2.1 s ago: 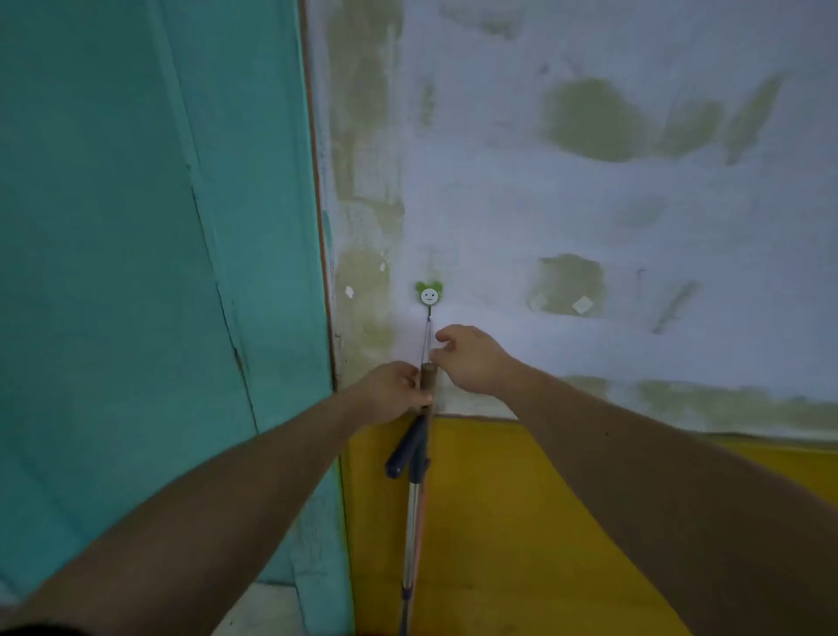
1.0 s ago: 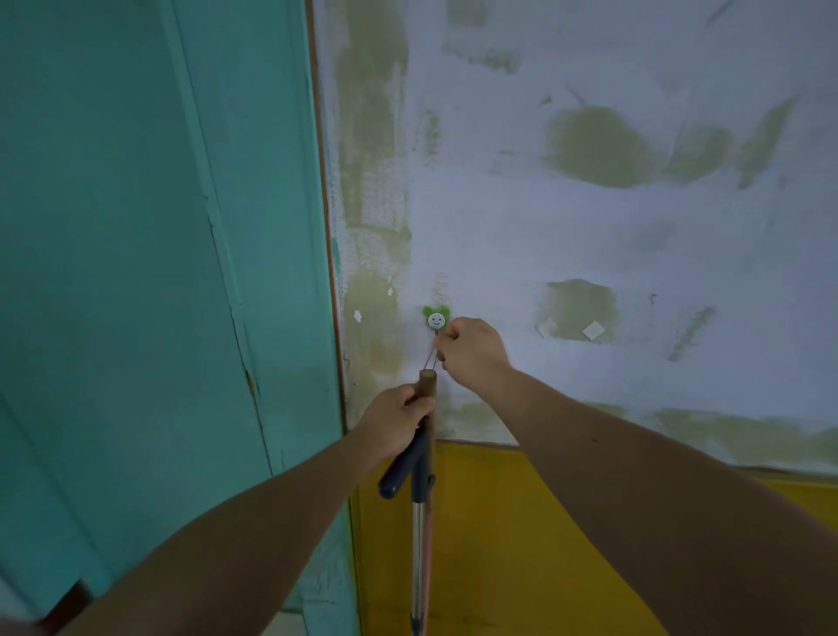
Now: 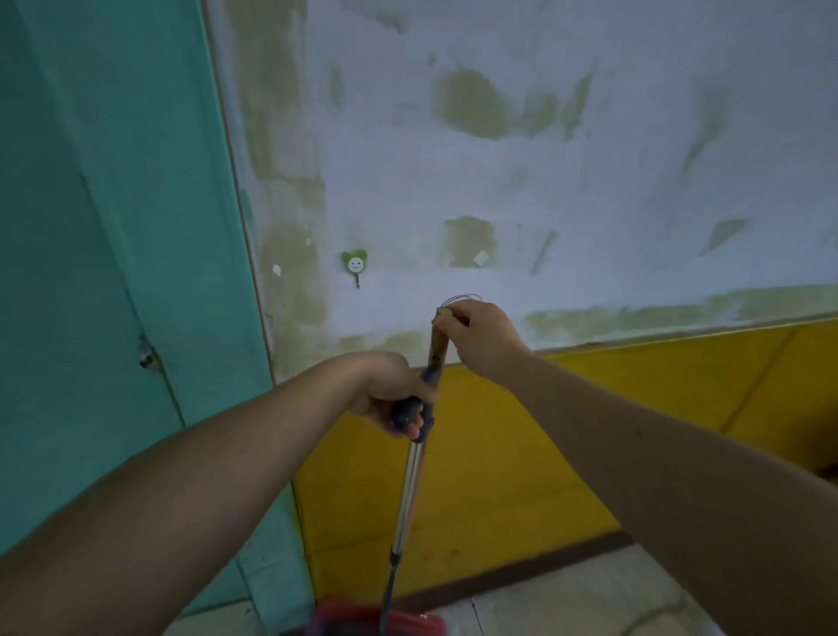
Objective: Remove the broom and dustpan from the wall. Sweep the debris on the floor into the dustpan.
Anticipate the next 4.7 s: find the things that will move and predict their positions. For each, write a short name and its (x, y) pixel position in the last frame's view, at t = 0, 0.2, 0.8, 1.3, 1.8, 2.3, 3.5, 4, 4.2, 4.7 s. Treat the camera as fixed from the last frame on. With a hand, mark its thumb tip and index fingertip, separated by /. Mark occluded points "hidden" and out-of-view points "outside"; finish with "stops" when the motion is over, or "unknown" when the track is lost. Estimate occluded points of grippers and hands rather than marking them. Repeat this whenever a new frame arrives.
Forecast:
red broom with wooden handle: (418, 485) (476, 512) outside outside hidden hidden hidden hidden hidden hidden
dark gray long-handled dustpan: (403, 518) (454, 557) outside outside hidden hidden hidden hidden hidden hidden
left hand: (434, 396)/(422, 415) (484, 409)/(478, 422) outside outside unknown
right hand: (444, 314)/(441, 339) (500, 342)/(509, 334) outside unknown

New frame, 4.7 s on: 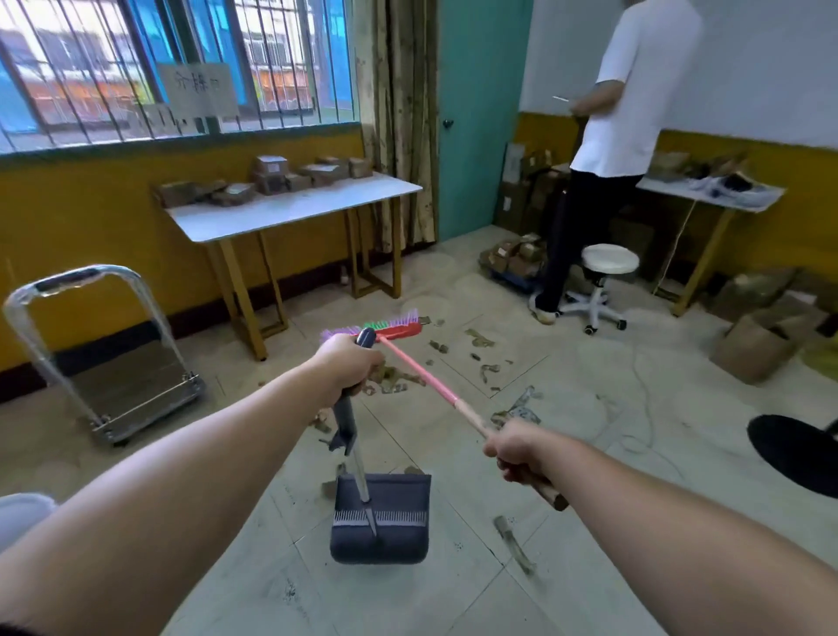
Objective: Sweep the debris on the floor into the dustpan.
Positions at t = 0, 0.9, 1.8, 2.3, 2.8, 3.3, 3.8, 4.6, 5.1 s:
red broom with wooden handle: (432, 382) (513, 315) (634, 292) (580, 267) (538, 253) (523, 269) (497, 258) (452, 242) (460, 250)
dark gray long-handled dustpan: (368, 501) (478, 383) (576, 323) (549, 293) (506, 271) (493, 278) (481, 284) (443, 250) (445, 263)
left hand: (378, 356)/(371, 361) (484, 282)/(477, 286) (562, 257)/(555, 262) (538, 245)/(533, 249) (501, 240)/(498, 241) (479, 249)/(476, 250) (461, 247)/(458, 248) (427, 230)/(426, 228) (429, 235)/(427, 235)
right hand: (489, 451)/(493, 456) (548, 351)/(542, 347) (663, 319)/(663, 309) (604, 286)/(604, 281) (554, 263)/(553, 263) (538, 268)/(533, 275) (515, 261)/(514, 265) (468, 243)/(463, 249) (466, 251)/(475, 260)

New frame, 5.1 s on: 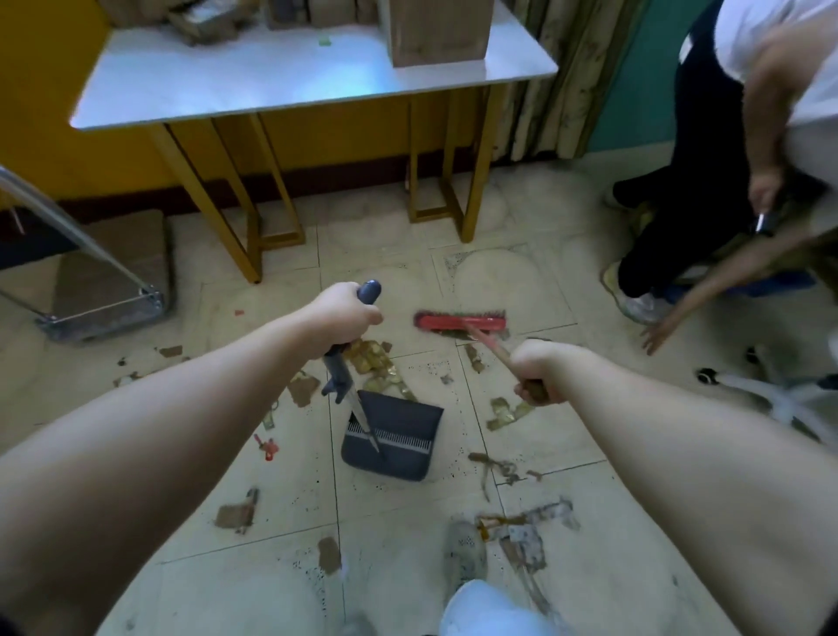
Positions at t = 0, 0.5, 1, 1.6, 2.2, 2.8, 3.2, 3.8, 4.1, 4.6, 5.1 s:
red broom with wooden handle: (484, 338) (453, 466) (548, 503) outside outside outside outside outside outside outside outside
dark gray long-handled dustpan: (371, 428) (314, 579) outside outside outside outside outside outside outside outside outside
cardboard and tape scraps: (491, 420) (434, 531) (498, 562) outside outside outside outside outside stops
left hand: (382, 314)/(373, 314) (363, 425)/(351, 426) (383, 500)/(375, 503) outside outside outside outside outside outside outside outside
right hand: (495, 351)/(511, 375) (525, 520)/(515, 532) (591, 569)/(579, 550) outside outside outside outside outside outside outside outside

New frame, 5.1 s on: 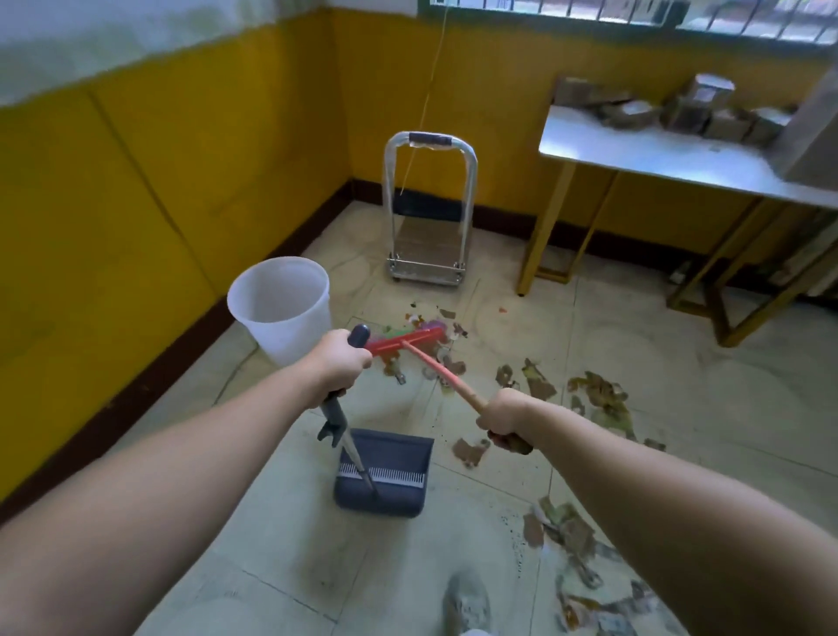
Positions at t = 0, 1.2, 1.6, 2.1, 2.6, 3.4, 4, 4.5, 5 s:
red broom with wooden handle: (440, 370) (425, 308) (394, 266) (363, 232) (382, 256) (402, 266) (424, 224) (450, 230) (436, 272)
dark gray long-handled dustpan: (364, 464) (304, 331) (305, 309) (316, 267) (326, 256) (311, 269) (367, 234) (371, 237) (338, 263)
cardboard and tape scraps: (537, 387) (472, 374) (465, 374) (465, 374) (465, 374) (465, 374) (465, 374) (465, 374) (463, 344)
left hand: (363, 360)/(359, 358) (322, 249)/(321, 251) (317, 231)/(316, 231) (314, 207)/(312, 208) (321, 211)/(319, 209) (334, 208)/(331, 204) (376, 186)/(372, 184) (390, 189)/(389, 186) (378, 212)/(376, 207)
right hand: (489, 423)/(494, 429) (475, 307)/(482, 312) (439, 279)/(450, 289) (387, 251)/(392, 256) (397, 286)/(406, 287) (426, 294)/(433, 303) (443, 240)/(438, 241) (469, 241)/(459, 237) (462, 284)/(464, 291)

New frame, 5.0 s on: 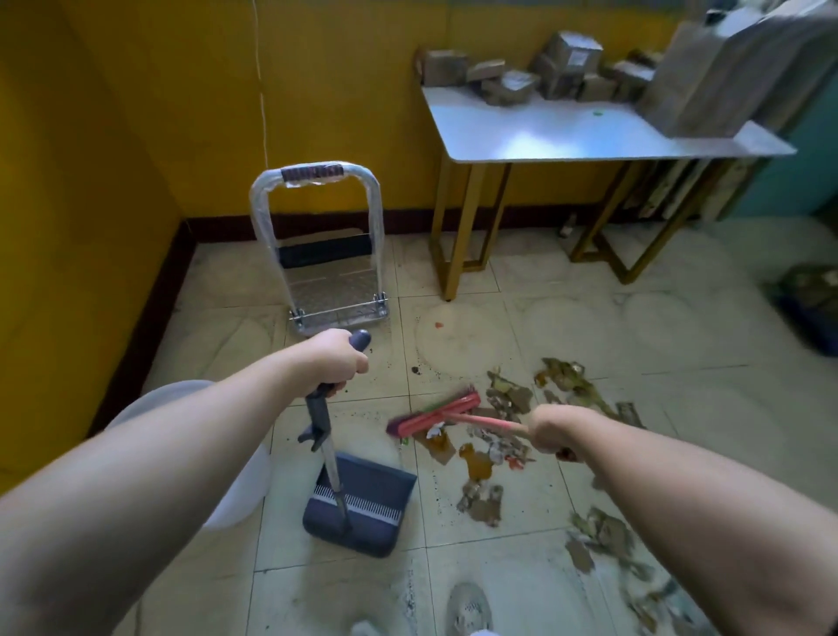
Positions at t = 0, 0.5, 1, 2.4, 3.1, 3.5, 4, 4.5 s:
red broom with wooden handle: (478, 420) (481, 483) (663, 541) (608, 448) (509, 301) (512, 294) (601, 361) (694, 396)
dark gray long-handled dustpan: (340, 490) (434, 594) outside (554, 630) (479, 368) (472, 338) (497, 384) (575, 451)
cardboard and tape scraps: (504, 459) (562, 463) (698, 585) (568, 485) (568, 485) (568, 485) (568, 485) (713, 490)
left hand: (357, 367)/(352, 363) (410, 458)/(407, 454) (513, 532)/(508, 535) (521, 449)/(518, 449) (459, 282)/(460, 280) (458, 269)/(457, 266) (498, 299)/(496, 297) (597, 334)/(585, 329)
right hand: (540, 440)/(531, 437) (567, 505)/(552, 493) (776, 579)/(725, 542) (709, 500)/(694, 491) (551, 331)/(542, 332) (549, 309)/(521, 295) (666, 387)/(649, 377) (776, 440)/(791, 466)

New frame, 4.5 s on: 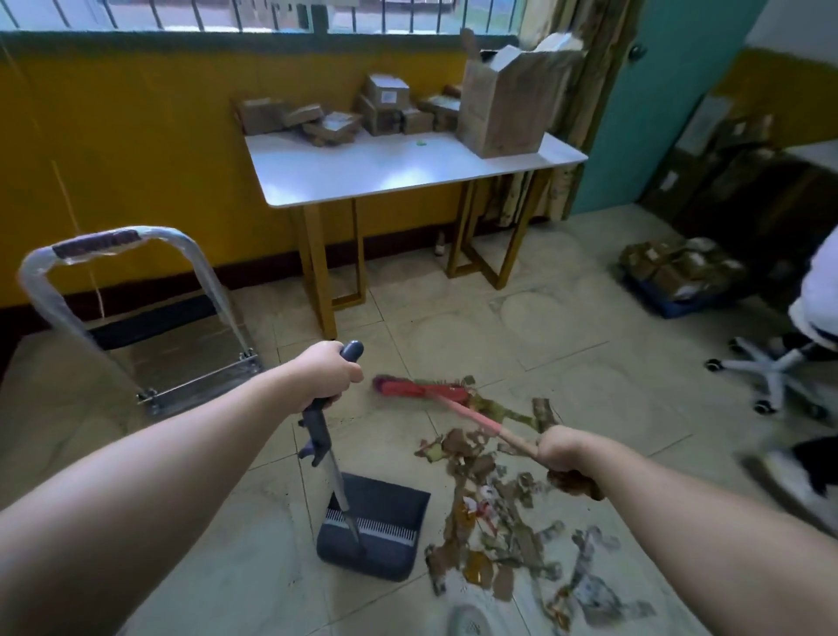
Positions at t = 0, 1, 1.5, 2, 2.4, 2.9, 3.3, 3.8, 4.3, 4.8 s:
red broom with wooden handle: (471, 414) (545, 417) (580, 465) (671, 434) (698, 487) (767, 599) outside outside outside outside
dark gray long-handled dustpan: (348, 511) (465, 480) (476, 544) (590, 506) (619, 546) outside outside outside outside outside
cardboard and tape scraps: (495, 509) (553, 490) (522, 534) (522, 534) (709, 554) outside outside outside outside outside
left hand: (360, 376)/(351, 373) (458, 374)/(453, 371) (511, 403)/(501, 399) (586, 392)/(573, 389) (617, 415)/(609, 413) (677, 532)/(675, 533) outside outside outside outside
right hand: (541, 441)/(553, 465) (593, 433)/(576, 425) (666, 530)/(659, 548) (708, 468)/(704, 481) (740, 515)/(737, 532) outside outside outside outside outside

